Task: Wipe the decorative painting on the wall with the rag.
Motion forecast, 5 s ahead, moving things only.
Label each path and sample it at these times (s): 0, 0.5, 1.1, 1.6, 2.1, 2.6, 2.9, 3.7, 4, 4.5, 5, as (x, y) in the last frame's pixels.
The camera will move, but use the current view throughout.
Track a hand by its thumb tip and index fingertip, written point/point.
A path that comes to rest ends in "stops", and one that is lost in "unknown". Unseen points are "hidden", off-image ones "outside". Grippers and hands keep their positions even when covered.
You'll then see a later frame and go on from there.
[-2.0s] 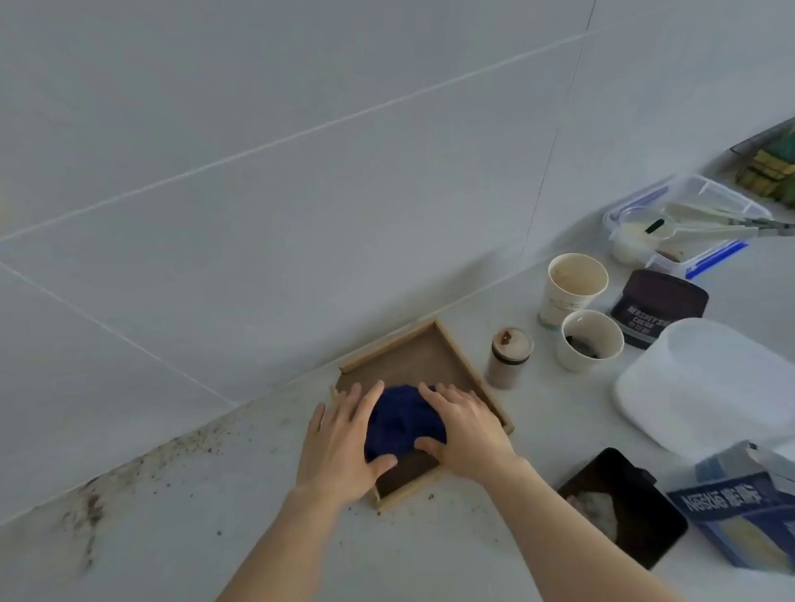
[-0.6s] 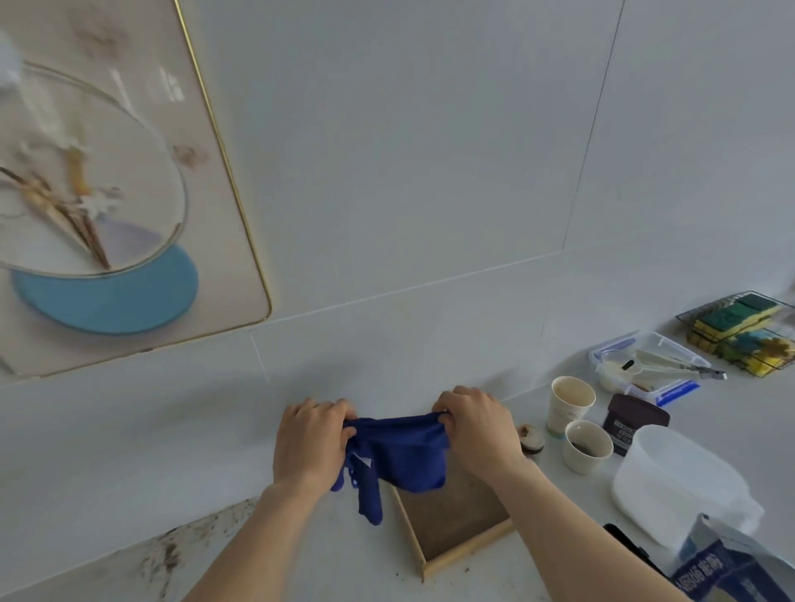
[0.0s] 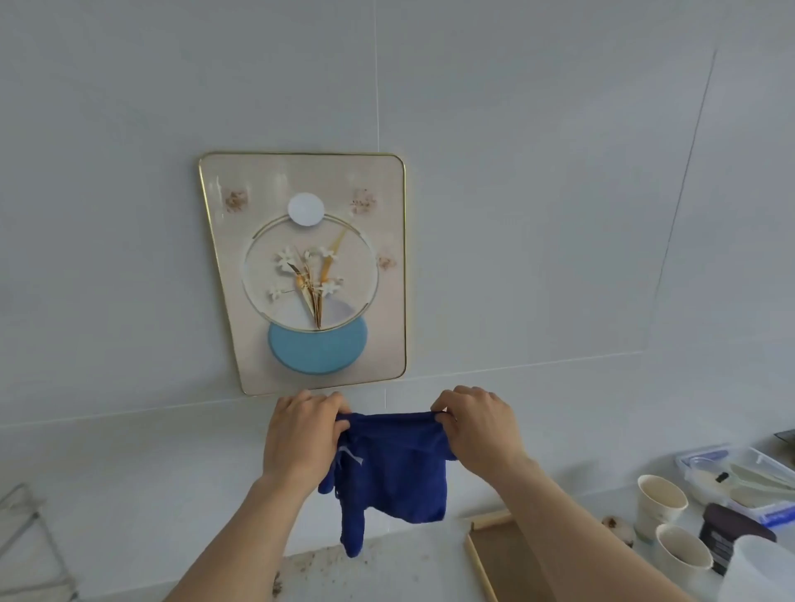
blue cloth rag: (391, 469) (372, 430) (401, 411) (376, 413) (403, 250) (384, 240) (377, 240) (403, 343) (403, 345) (402, 235) (358, 190)
left hand: (338, 411)/(346, 414) (342, 360)/(347, 354) (387, 328)/(386, 324) (383, 350)/(390, 337) (349, 287)/(333, 258) (340, 271)/(318, 233) stops
right hand: (449, 402)/(434, 405) (412, 351)/(400, 340) (419, 309)/(402, 341) (395, 339)/(392, 332) (401, 256)/(409, 207) (372, 254)/(388, 221) (381, 247)/(381, 229) (428, 358)/(396, 342) (417, 360)/(396, 345) (408, 213)/(406, 193) (352, 193)/(354, 168)

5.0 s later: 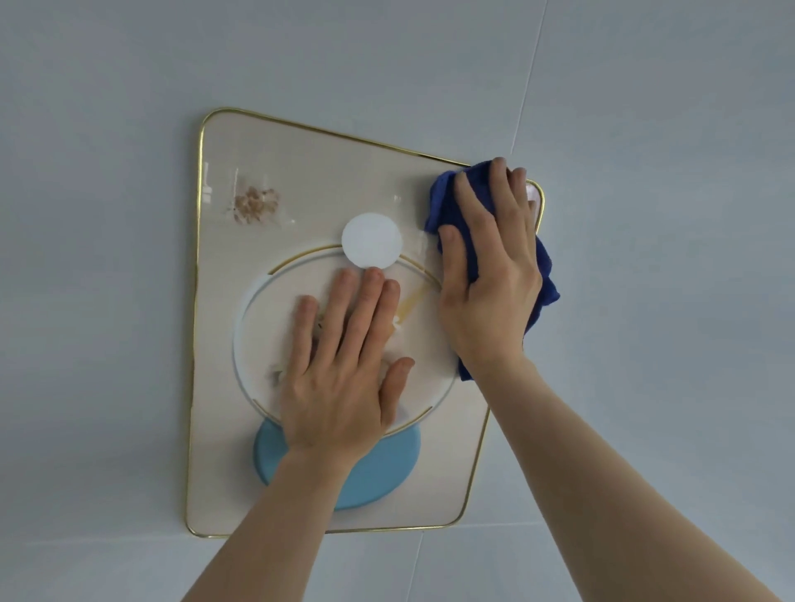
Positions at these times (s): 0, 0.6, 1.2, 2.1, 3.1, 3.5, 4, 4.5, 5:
blue cloth rag: (470, 223) (459, 253) (469, 313) (525, 360) (239, 189) (254, 217) (280, 290) (319, 412) (359, 562)
left hand: (401, 350)/(381, 282) (398, 347)/(379, 281) (398, 349)/(380, 281) (288, 294)/(270, 221) (212, 287)/(173, 213) (193, 283)/(164, 210) (204, 285)/(194, 217) (212, 287)/(188, 214) (172, 294)/(171, 224)
right hand: (456, 225)/(465, 186) (442, 254)/(441, 230) (450, 326)/(448, 298) (550, 288)/(544, 265) (238, 198)/(230, 153) (227, 222)/(222, 192) (252, 306)/(235, 272) (309, 425)/(280, 405) (364, 544)/(327, 531)

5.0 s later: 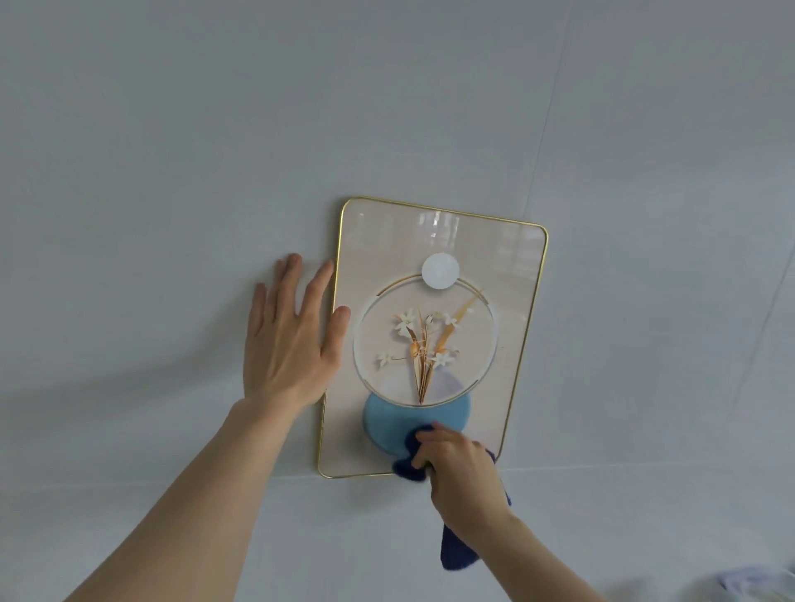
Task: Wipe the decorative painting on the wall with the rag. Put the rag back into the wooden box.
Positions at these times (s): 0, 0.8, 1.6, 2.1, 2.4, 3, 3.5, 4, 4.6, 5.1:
blue cloth rag: (437, 478) (486, 585) (530, 433) (499, 338) (494, 410) (542, 536) (607, 563) outside outside outside
left hand: (337, 310)/(321, 266) (440, 521)/(452, 492) (510, 395)/(494, 360) (474, 352)/(462, 311) (475, 352)/(462, 310) (514, 442)/(510, 406) (552, 492)/(565, 492) (606, 581)/(612, 581) outside outside
right hand: (440, 466)/(412, 462) (459, 555)/(480, 510) (536, 409)/(538, 378) (514, 357)/(504, 332) (505, 432)/(487, 406) (532, 496)/(539, 472) (599, 512)/(589, 500) (653, 595)/(648, 592) outside outside

